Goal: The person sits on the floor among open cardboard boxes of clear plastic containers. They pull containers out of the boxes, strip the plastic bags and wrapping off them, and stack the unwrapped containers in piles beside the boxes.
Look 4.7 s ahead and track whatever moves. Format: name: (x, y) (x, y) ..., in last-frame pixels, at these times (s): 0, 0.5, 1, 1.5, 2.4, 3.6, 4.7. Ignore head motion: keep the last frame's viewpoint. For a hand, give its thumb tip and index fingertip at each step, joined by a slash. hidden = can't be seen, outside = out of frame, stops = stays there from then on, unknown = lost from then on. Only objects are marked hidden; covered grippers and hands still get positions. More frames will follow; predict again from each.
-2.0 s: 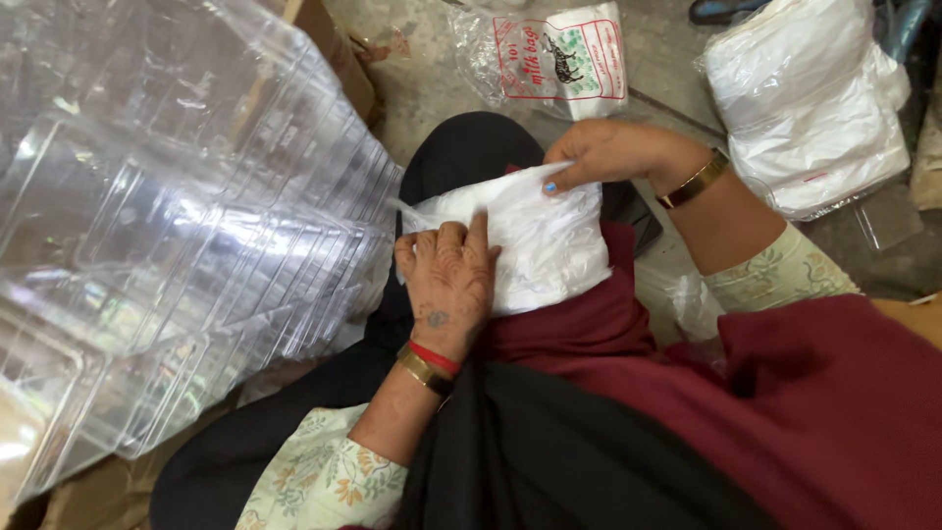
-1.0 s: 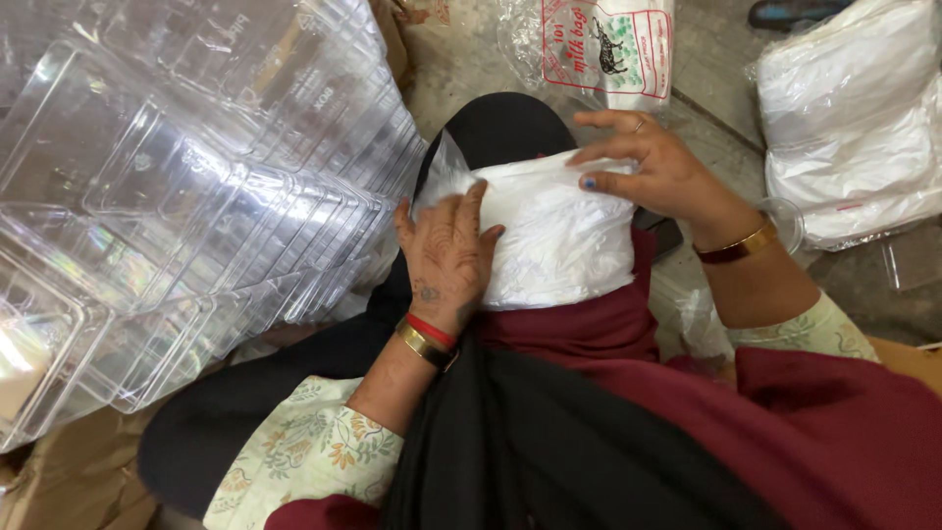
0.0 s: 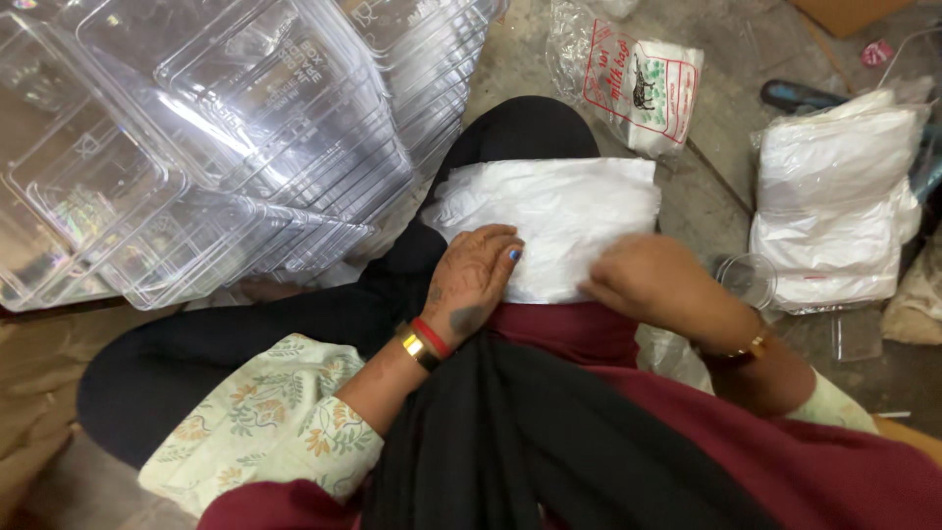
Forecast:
stack of white plastic bags: (552, 228) (548, 228) (546, 227) (535, 232) (507, 292) (464, 343) (406, 387)
left hand: (516, 258)/(524, 243) (502, 257)/(501, 224) (471, 225)/(482, 226) (478, 226)/(483, 216) (457, 269)/(442, 251) (366, 324)/(394, 318) (237, 406)/(215, 394)
right hand: (588, 294)/(609, 287) (507, 229)/(494, 189) (506, 240)/(499, 193) (533, 225)/(542, 168) (475, 236)/(469, 205) (470, 328)/(460, 298) (411, 295)/(422, 286)

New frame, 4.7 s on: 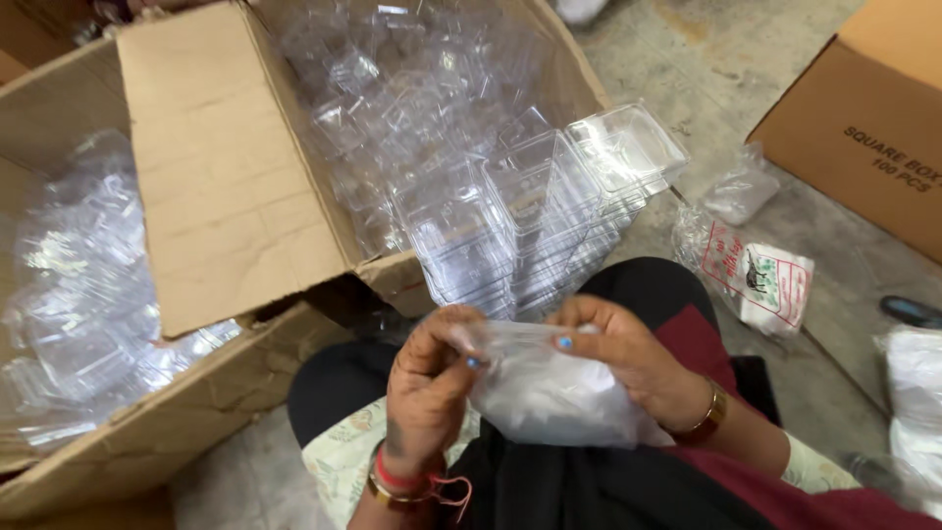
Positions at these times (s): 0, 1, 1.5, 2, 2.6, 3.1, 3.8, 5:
stack of white plastic bags: (559, 395) (521, 406) (671, 387) (663, 397) (665, 393) (739, 359) (693, 243) (665, 381)
thin translucent plastic bag: (530, 361) (489, 418) (662, 404) (657, 417) (620, 368) (714, 251) (745, 185) (745, 185)
left hand: (473, 352)/(467, 339) (415, 299)/(429, 272) (643, 336)/(645, 321) (619, 358)/(632, 343) (624, 365)/(624, 386) (617, 339)/(611, 312) (648, 341)/(641, 306) (574, 326)/(583, 326)
right hand: (569, 342)/(575, 342) (535, 333)/(543, 324) (718, 369)/(735, 362) (698, 391)/(694, 371) (683, 412)/(650, 348) (782, 282)/(728, 279) (755, 191)/(764, 184) (678, 335)/(681, 344)

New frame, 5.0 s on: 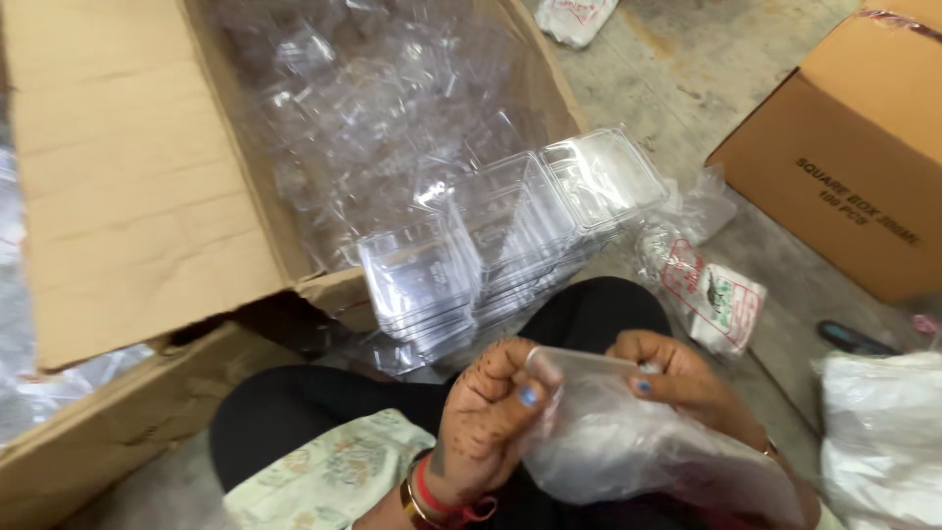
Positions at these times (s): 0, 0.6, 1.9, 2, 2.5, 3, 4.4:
stack of white plastic bags: (633, 449) (522, 370) (685, 391) (673, 435) (688, 347) (692, 334) (651, 233)
thin translucent plastic bag: (596, 412) (511, 302) (692, 475) (660, 450) (726, 238) (732, 190) (732, 190)
left hand: (537, 389)/(547, 388) (487, 171)/(494, 171) (637, 374)/(647, 389) (610, 350)/(624, 370) (638, 370)/(603, 313) (680, 359)/(661, 295) (536, 167)/(522, 150)
right hand: (645, 388)/(647, 395) (546, 280)/(562, 253) (685, 393)/(670, 378) (682, 419)/(647, 397) (749, 255)/(724, 251) (728, 308)/(723, 273) (658, 124)/(655, 98)

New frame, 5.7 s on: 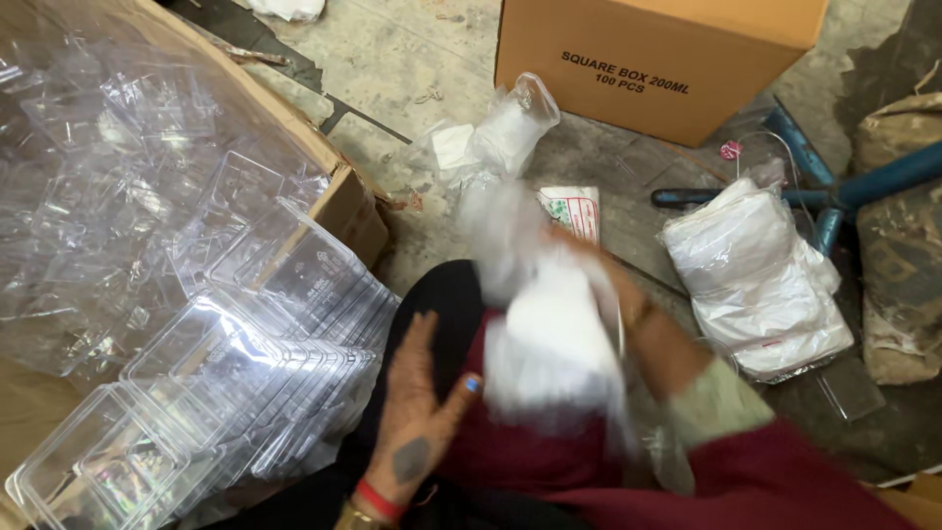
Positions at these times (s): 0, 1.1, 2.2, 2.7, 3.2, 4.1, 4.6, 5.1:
stack of white plastic bags: (556, 339) (537, 318) (444, 440) (389, 525) (423, 436) (481, 428) (492, 394) (520, 427)
thin translucent plastic bag: (503, 228) (540, 141) stops
thin translucent plastic bag: hidden hidden hidden (361, 498) (355, 403) (466, 406) (483, 384) (468, 391)
left hand: (476, 380)/(429, 320) (490, 392)/(457, 332) (375, 405)/(387, 409) outside (218, 347)/(187, 284) (418, 386)/(407, 346) (430, 354)/(435, 328) (406, 336)/(412, 337)
right hand: (551, 245)/(531, 244) (538, 270)/(542, 238) (444, 379)/(453, 386) (381, 453)/(380, 444) (350, 356)/(347, 329) (522, 376)/(491, 343) (518, 338)/(509, 327) (513, 349)/(485, 355)

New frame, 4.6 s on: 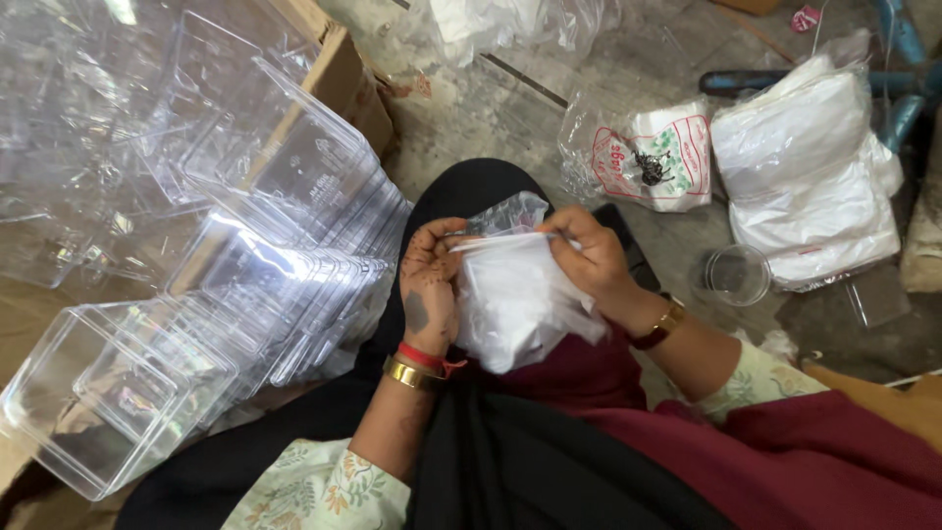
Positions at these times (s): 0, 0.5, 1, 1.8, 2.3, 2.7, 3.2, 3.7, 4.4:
stack of white plastic bags: (523, 302) (552, 334) (567, 190) (532, 324) (519, 331) (511, 347) (435, 221) (562, 315) (570, 199)
thin translucent plastic bag: (512, 291) (497, 298) (525, 91) (537, 63) (537, 63) (537, 63) (537, 63) (537, 63) hidden
thin translucent plastic bag: hidden hidden hidden hidden hidden (449, 330) (378, 211) (551, 318) (533, 78)
left hand: (455, 260)/(460, 233) (430, 242)/(436, 242) (463, 255)/(414, 216) (469, 275)/(470, 269) (446, 287)/(450, 289) (312, 328)/(347, 334) (255, 197)/(184, 164) (471, 273)/(469, 243) (445, 259)/(399, 215)
right hand: (551, 243)/(542, 231) (547, 255)/(515, 262) (546, 107)/(537, 113) (506, 246)/(487, 248) (500, 246)/(492, 254) (510, 262)/(513, 264) (334, 63)/(270, 29) (600, 260)/(583, 251) (571, 74)/(563, 76)

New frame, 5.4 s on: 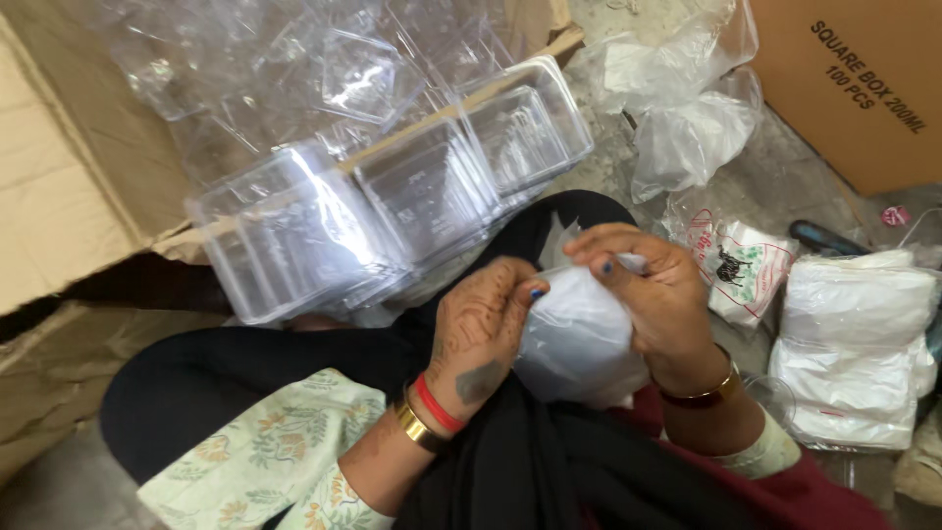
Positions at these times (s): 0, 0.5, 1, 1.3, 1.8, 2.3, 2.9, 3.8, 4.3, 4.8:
stack of white plastic bags: (581, 336) (476, 410) (406, 323) (432, 406) (605, 369) (590, 382) (658, 273) (530, 355) (528, 376) (520, 367)
thin translucent plastic bag: hidden (449, 363) (329, 251) (411, 377) (500, 434) (534, 293) (697, 128) stops
left hand: (536, 285)/(535, 285) (301, 410)/(306, 378) (214, 235)/(170, 193) (277, 356)/(280, 307) (442, 359)/(458, 351) (491, 310)/(478, 277) (530, 321)/(517, 256) (478, 305)/(476, 304) (467, 328)/(463, 324) (446, 327)/(448, 323)
right hand: (602, 270)/(595, 271) (500, 313)/(531, 316) (344, 189)/(292, 139) (499, 324)/(482, 263) (597, 429)/(593, 423) (615, 312)/(593, 272) (670, 202)/(700, 151) (545, 270)/(522, 285) (512, 308)/(508, 312) (505, 306)/(506, 320)

